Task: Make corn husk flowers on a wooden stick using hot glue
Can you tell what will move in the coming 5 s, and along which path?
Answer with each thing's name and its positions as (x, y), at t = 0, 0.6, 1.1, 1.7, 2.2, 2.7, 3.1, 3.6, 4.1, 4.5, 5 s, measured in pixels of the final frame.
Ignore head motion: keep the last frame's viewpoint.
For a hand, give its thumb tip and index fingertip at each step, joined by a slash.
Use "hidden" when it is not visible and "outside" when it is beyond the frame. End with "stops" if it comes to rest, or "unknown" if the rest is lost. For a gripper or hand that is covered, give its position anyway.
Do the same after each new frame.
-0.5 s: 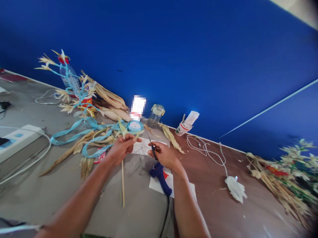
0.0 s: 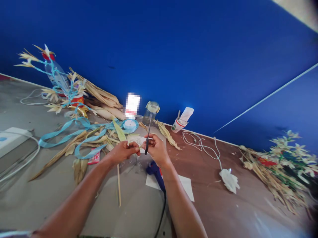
black-handled scissors: (148, 137) (151, 137) (147, 147) (146, 152) (146, 152) (146, 153) (146, 152) (150, 144) (141, 145) (134, 156) (136, 153)
small corn husk piece: (139, 141) (140, 141) (135, 139) (133, 139) (133, 139) (132, 139) (132, 139) (132, 138) (131, 136) (135, 138) (136, 140)
left hand: (140, 149)/(140, 151) (139, 143)/(139, 142) (132, 141)/(131, 142) (133, 141)/(131, 142) (133, 141)/(131, 143) (133, 141)/(130, 144) (134, 142)/(130, 144) (133, 139)/(131, 141) (131, 137)/(131, 137) (135, 139)/(134, 138) (136, 139)/(136, 140)
right hand: (142, 145)/(145, 137) (144, 140)/(149, 135) (144, 151)/(142, 146) (145, 160)/(142, 156) (145, 159)/(142, 157) (145, 160)/(143, 158) (145, 160)/(143, 157) (148, 151)/(145, 147) (139, 151)/(142, 141) (136, 151)/(137, 150) (137, 142)/(136, 139)

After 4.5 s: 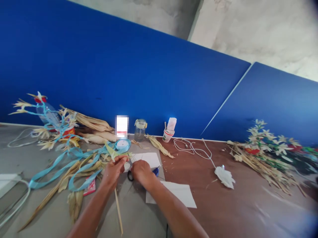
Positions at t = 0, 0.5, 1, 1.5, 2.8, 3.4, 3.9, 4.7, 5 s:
small corn husk piece: (128, 157) (130, 159) (119, 159) (125, 160) (133, 159) (133, 158) (132, 158) (128, 155) (130, 157)
left hand: (128, 158)/(127, 157) (129, 158)/(130, 159) (129, 158)/(128, 157) (127, 162)/(130, 162) (133, 163)/(132, 163) (132, 161)/(131, 161) (131, 161)/(131, 161) (128, 158)/(127, 159) (128, 159)/(128, 159)
right hand: (131, 170)/(133, 169) (131, 160)/(130, 157) (133, 155)/(134, 155) (130, 157)/(131, 157) (135, 155)/(136, 155) (138, 158)/(137, 160) (137, 159)/(134, 161) (136, 155)/(137, 157) (132, 157)/(133, 161)

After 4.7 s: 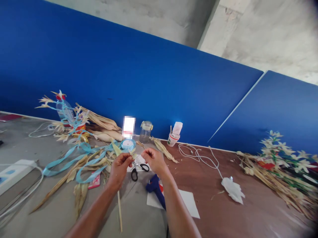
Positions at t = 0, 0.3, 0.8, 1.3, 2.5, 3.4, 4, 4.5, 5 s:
wooden stick: (119, 206) (119, 206) (119, 206) (119, 206) hidden (135, 157) stops
small corn husk piece: (133, 154) (134, 155) (136, 157) (136, 157) (132, 156) (134, 159) (132, 157) (135, 162) (133, 159)
right hand: (141, 154)/(142, 156) (137, 156)/(138, 160) (139, 155)/(139, 159) (140, 154)/(139, 158) (137, 162)/(132, 154) (137, 155)/(140, 171) (133, 155)/(135, 168) (137, 154)/(140, 171) unknown

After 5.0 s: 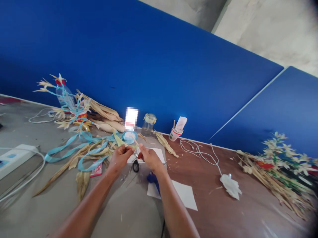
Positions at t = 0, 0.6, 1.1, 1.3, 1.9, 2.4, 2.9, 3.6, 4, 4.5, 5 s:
wooden stick: (139, 149) (140, 148) (141, 169) (138, 168) (139, 165) (140, 165) (139, 167) (138, 167) stops

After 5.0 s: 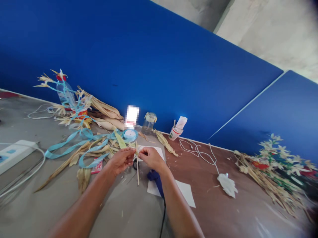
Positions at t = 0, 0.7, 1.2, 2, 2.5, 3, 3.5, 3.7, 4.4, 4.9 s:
blue hot glue gun: (155, 177) (156, 174) (160, 173) (152, 162) (152, 165) stops
right hand: (140, 155)/(140, 158) (154, 184)/(159, 168) (161, 179)/(162, 170) (157, 167)/(147, 172) (154, 170)/(147, 177) (154, 170)/(149, 178) (154, 170)/(149, 179) (153, 170)/(149, 179) stops

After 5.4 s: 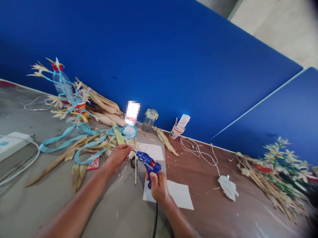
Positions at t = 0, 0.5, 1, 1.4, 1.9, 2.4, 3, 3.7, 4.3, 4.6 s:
blue hot glue gun: (150, 165) (149, 165) (152, 165) (149, 166) (151, 166) (150, 166) (149, 172) (148, 180) stops
wooden stick: (136, 163) (135, 162) (135, 162) (135, 162) (135, 162) (135, 162) (134, 162) (131, 162) stops
small corn husk piece: (132, 153) (132, 152) (132, 151) (132, 152) (131, 152) (132, 152) (131, 151) (127, 146) (126, 144) (129, 143)
left hand: (135, 146)/(130, 151) (134, 145)/(129, 150) (132, 144)/(127, 149) (134, 145)/(129, 150) (133, 144)/(128, 149) (134, 146)/(129, 150) (131, 142)/(125, 148) (130, 142)/(125, 148) (130, 142)/(124, 149) (132, 144)/(128, 150)

